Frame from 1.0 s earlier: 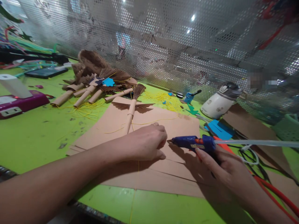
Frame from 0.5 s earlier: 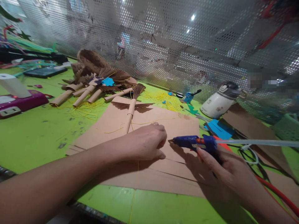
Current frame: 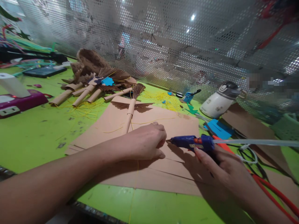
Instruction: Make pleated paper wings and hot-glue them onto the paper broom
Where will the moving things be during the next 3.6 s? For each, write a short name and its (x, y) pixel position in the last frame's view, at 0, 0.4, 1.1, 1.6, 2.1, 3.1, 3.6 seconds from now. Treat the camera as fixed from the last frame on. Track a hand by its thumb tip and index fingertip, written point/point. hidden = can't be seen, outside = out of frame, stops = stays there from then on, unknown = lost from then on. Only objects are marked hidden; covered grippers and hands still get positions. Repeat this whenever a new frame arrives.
right hand: (197, 152)/(192, 145) (197, 153)/(193, 150) (196, 151)/(191, 145) (202, 151)/(195, 146) (196, 151)/(192, 145) (197, 151)/(192, 146) (199, 151)/(196, 149)

